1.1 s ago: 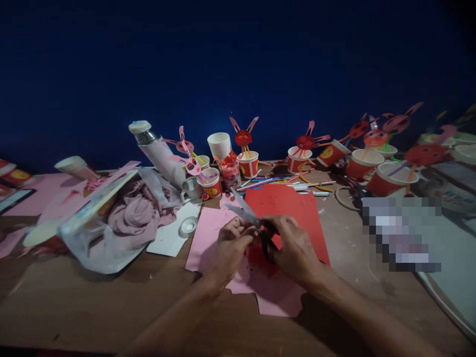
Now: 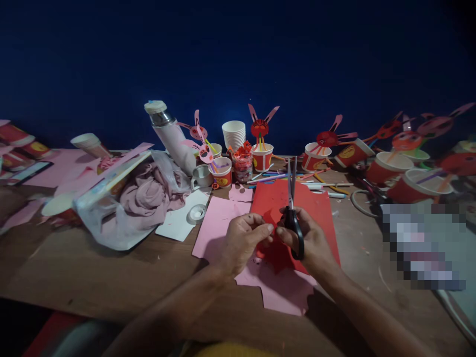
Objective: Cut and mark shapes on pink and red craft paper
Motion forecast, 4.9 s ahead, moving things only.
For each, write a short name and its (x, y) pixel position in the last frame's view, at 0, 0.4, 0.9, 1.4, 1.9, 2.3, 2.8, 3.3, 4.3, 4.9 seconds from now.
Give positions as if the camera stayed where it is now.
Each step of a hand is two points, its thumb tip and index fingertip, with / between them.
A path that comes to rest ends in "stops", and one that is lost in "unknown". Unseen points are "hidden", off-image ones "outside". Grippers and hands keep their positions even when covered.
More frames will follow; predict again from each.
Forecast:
black-handled scissors: (292, 211) (283, 218) (271, 233) (274, 234) (275, 235) (275, 233) (275, 234) (272, 234) (273, 236) (268, 238)
small red paper strip: (272, 234) (256, 212) (245, 206) stops
left hand: (276, 226)/(268, 229) (256, 210)/(250, 214) (244, 204)/(242, 207) (247, 207)/(243, 210) (246, 207)/(245, 209) (246, 207)/(243, 210) (246, 207)/(242, 210) (246, 207)/(242, 209) (240, 202)/(237, 204) (238, 201)/(235, 204)
right hand: (274, 229)/(282, 213) (283, 231)/(277, 221) (272, 253)/(267, 240) (274, 254)/(269, 240) (273, 251)/(269, 237) (271, 251)/(267, 238) (270, 251)/(267, 238) (267, 251)/(267, 240) (267, 252)/(266, 242) (260, 253)/(259, 244)

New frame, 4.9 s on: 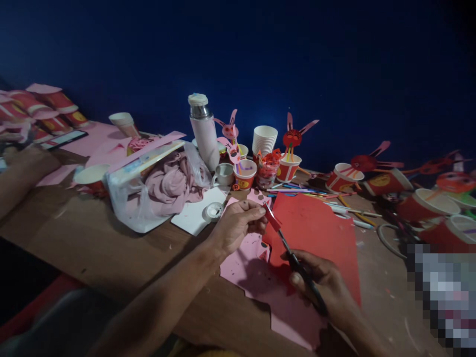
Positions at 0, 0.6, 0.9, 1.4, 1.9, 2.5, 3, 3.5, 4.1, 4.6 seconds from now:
black-handled scissors: (292, 257) (285, 256) (284, 255) (290, 255) (291, 257) (281, 257) (226, 279) (233, 276) (234, 280) (234, 280)
small red paper strip: (273, 220) (275, 218) (278, 220) (274, 219) (277, 227) (238, 248) (202, 267) (246, 278) (262, 273) (271, 276)
left hand: (268, 210)/(263, 212) (269, 211)/(264, 213) (274, 215)/(266, 216) (268, 213)/(263, 213) (272, 219)/(267, 219) (258, 210)/(251, 215) (248, 209)/(256, 206) (255, 256)/(248, 257) (261, 249)/(255, 252) (278, 254)/(274, 257)
right hand: (285, 272)/(279, 260) (279, 269)/(275, 265) (279, 267)/(274, 267) (291, 268)/(279, 262) (286, 267)/(280, 260) (293, 278)/(279, 263) (256, 294)/(242, 290) (243, 309)/(242, 302) (275, 259)/(255, 284) (275, 276)/(272, 291)

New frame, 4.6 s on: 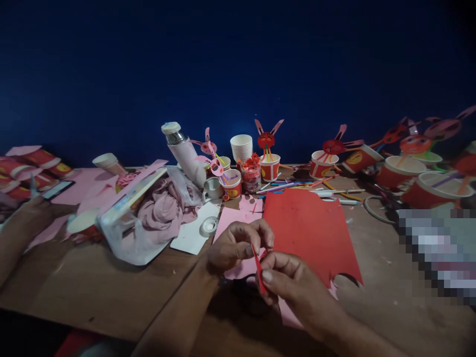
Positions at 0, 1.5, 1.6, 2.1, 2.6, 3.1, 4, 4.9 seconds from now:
small red paper strip: (259, 271) (272, 237) (272, 237) (272, 236) (273, 237) (273, 237) (275, 242) (262, 227)
left hand: (258, 249)/(260, 253) (273, 230)/(267, 233) (273, 230)/(267, 232) (274, 231)/(269, 232) (275, 232)/(271, 231) (276, 233)/(272, 231) (274, 232)/(273, 231) (258, 220)/(255, 220)
right hand: (262, 270)/(266, 285) (278, 240)/(280, 253) (277, 241)/(279, 253) (276, 241)/(279, 252) (278, 239)/(283, 254) (277, 239)/(283, 254) (280, 245)/(284, 258) (248, 292)/(243, 285)

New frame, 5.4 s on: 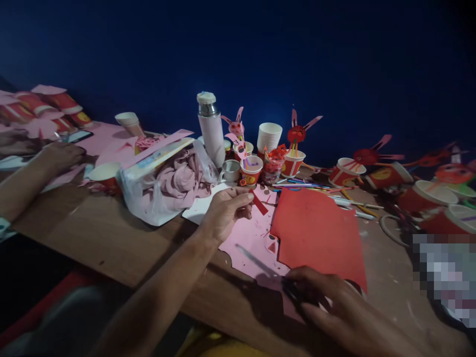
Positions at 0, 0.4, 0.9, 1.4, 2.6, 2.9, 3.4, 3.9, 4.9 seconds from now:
black-handled scissors: (277, 278) (301, 237) (299, 240) (300, 242) (255, 269) (240, 264) (244, 259) (239, 262) (244, 260)
small red paper strip: (259, 203) (280, 217) (279, 220) (281, 222) (255, 249) (259, 253) (267, 241) (273, 243) (277, 237)
left hand: (257, 196)/(252, 196) (275, 208)/(270, 209) (278, 210)/(272, 211) (280, 211)/(275, 213) (253, 227)/(248, 231) (258, 231)/(254, 235) (265, 227)/(264, 228) (270, 232)/(268, 231) (273, 224)/(270, 224)
right hand: (304, 298)/(287, 287) (311, 260)/(302, 240) (309, 259)/(297, 243) (309, 257)/(298, 249) (270, 288)/(258, 276) (257, 287)/(247, 284) (257, 279)/(248, 272) (250, 293)/(245, 285) (249, 282)/(248, 264)

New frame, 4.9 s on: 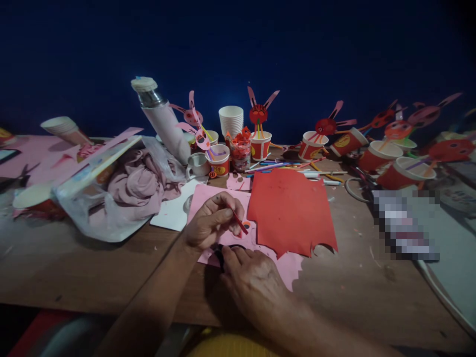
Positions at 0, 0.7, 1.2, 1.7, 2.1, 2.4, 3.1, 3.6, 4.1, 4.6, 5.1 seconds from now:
small red paper strip: (239, 223) (246, 224) (253, 226) (259, 221) (260, 229) (257, 231) (253, 226) (260, 224) (259, 225) (218, 207) (264, 230)
small red paper strip: hidden hidden hidden hidden hidden (269, 222) (267, 219) (268, 228) (269, 222) (285, 209) (284, 221)
left hand: (233, 212)/(232, 212) (241, 215)/(239, 213) (249, 231)/(249, 232) (259, 218)/(258, 217) (259, 216)/(256, 220) (255, 218)/(250, 220) (250, 218)/(246, 215) (262, 221)/(260, 223) (260, 220)/(254, 221) (224, 196)/(229, 191) (264, 220)/(271, 220)
right hand: (228, 272)/(224, 256) (233, 273)/(223, 267) (265, 223)/(252, 246) (261, 217)/(265, 228) (268, 212)/(271, 231) (267, 213)/(274, 229) (268, 214)/(269, 228) (266, 218)/(262, 217) (267, 214)/(268, 222) (283, 211)/(286, 215) (288, 222)/(283, 214)

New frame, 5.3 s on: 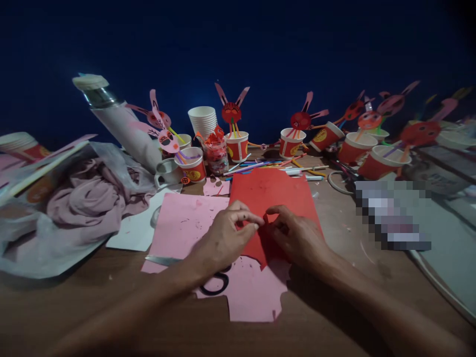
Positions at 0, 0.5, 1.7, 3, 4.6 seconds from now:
small red paper strip: (244, 235) (250, 232) (250, 232) (250, 232) (283, 180)
small red paper strip: (266, 224) (269, 232) (264, 232) (264, 232) (301, 183)
large red craft paper sheet: (271, 210) (271, 210) (271, 210) (266, 209) (304, 166)
left hand: (256, 225)/(266, 226) (256, 223)/(264, 223) (279, 340)/(265, 300) (280, 320)/(269, 267) (221, 201)/(228, 206)
right hand: (273, 227)/(264, 214) (278, 218)/(273, 215) (271, 251)/(264, 255) (303, 237)/(298, 225) (362, 171)/(355, 186)

